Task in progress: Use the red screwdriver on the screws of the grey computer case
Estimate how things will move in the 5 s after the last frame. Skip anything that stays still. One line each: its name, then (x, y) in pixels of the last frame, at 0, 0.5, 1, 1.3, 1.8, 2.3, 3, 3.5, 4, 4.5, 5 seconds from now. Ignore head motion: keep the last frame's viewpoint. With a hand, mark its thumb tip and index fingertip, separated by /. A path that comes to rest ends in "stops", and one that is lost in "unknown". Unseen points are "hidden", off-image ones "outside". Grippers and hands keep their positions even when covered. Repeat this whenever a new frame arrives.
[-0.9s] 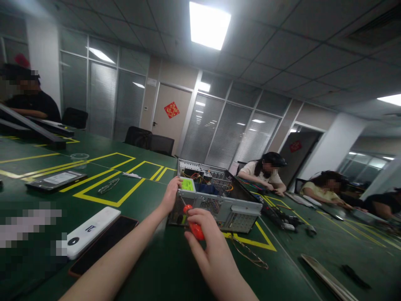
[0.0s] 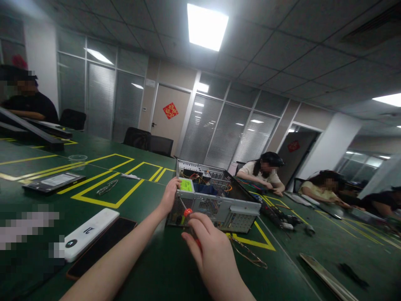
red and black screwdriver: (191, 220) (192, 222) (193, 217) (190, 227) (196, 222) (198, 226) (213, 219) (213, 219) (214, 221) (210, 227) (209, 224)
right hand: (188, 233)/(185, 225) (195, 237)/(186, 215) (194, 225)/(190, 219) (194, 250)/(182, 232) (195, 227)/(199, 230) (201, 236)/(199, 228) (216, 225)/(215, 219) (217, 224)/(216, 218) (219, 228)/(214, 222) (215, 240)/(208, 226) (207, 228)/(207, 229)

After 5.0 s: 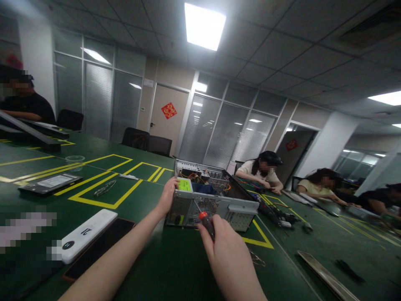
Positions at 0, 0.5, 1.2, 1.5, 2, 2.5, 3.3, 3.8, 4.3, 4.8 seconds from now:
red and black screwdriver: (207, 223) (208, 217) (207, 224) (207, 223) (208, 224) (208, 223) (149, 274) (166, 264) (180, 256) (227, 230)
right hand: (205, 227)/(205, 228) (216, 219)/(214, 225) (204, 230)/(207, 227) (214, 235)/(205, 221) (216, 239)/(206, 224) (209, 234)/(205, 222) (166, 264)/(166, 245) unknown

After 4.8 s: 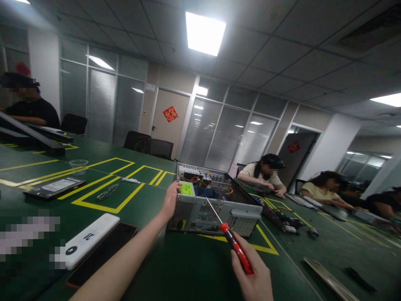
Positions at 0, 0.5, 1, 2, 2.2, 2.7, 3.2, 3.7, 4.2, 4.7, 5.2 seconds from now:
red and black screwdriver: (230, 237) (220, 241) (219, 239) (201, 222) (213, 222) (209, 230) (212, 227) (208, 234) (222, 229) (205, 256) (203, 261)
right hand: (234, 250)/(229, 235) (224, 254)/(218, 237) (224, 253)/(218, 236) (207, 246)/(193, 238) (215, 226)/(215, 231) (212, 245)/(211, 239) (216, 232)/(212, 235) (213, 252)/(208, 231) (228, 237)/(226, 234) (209, 273)/(204, 257) (207, 276)/(202, 259)

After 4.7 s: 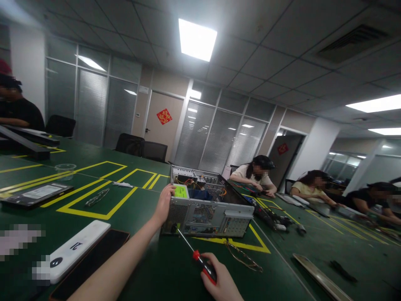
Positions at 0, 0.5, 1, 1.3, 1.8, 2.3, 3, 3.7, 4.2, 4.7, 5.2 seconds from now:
red and black screwdriver: (199, 259) (197, 264) (217, 239) (216, 228) (209, 237) (208, 237) (206, 239) (203, 238) (204, 240) (208, 240) (207, 242)
right hand: (204, 276)/(198, 260) (202, 280)/(196, 263) (228, 244)/(229, 236) (224, 229)/(225, 223) (213, 253)/(214, 240) (212, 252)/(212, 239) (211, 258)/(212, 241) (208, 260)/(203, 243) (209, 257)/(209, 235) (214, 251)/(213, 235) (211, 253)/(213, 235)

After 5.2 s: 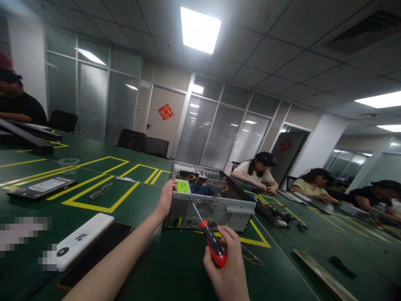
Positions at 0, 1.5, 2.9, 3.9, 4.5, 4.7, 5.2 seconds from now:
red and black screwdriver: (209, 235) (208, 235) (202, 241) (195, 243) (198, 240) stops
right hand: (212, 245)/(215, 228) (207, 245)/(206, 235) (194, 258)/(201, 258) (193, 239)/(187, 249) (198, 237)/(191, 246) (202, 236)/(193, 244) (199, 236)/(191, 242)

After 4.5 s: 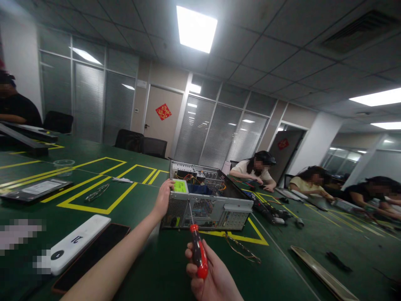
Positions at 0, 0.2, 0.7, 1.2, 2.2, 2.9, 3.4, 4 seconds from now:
red and black screwdriver: (196, 239) (197, 240) (197, 240) (195, 241) (195, 239) (198, 238) (188, 238) (190, 240)
right hand: (196, 236)/(189, 245) (199, 235)/(191, 243) (196, 235)/(188, 242) (195, 236)/(187, 243) (203, 244)/(187, 239) (206, 241)/(191, 239) (193, 257)/(183, 242) (199, 253)/(185, 243)

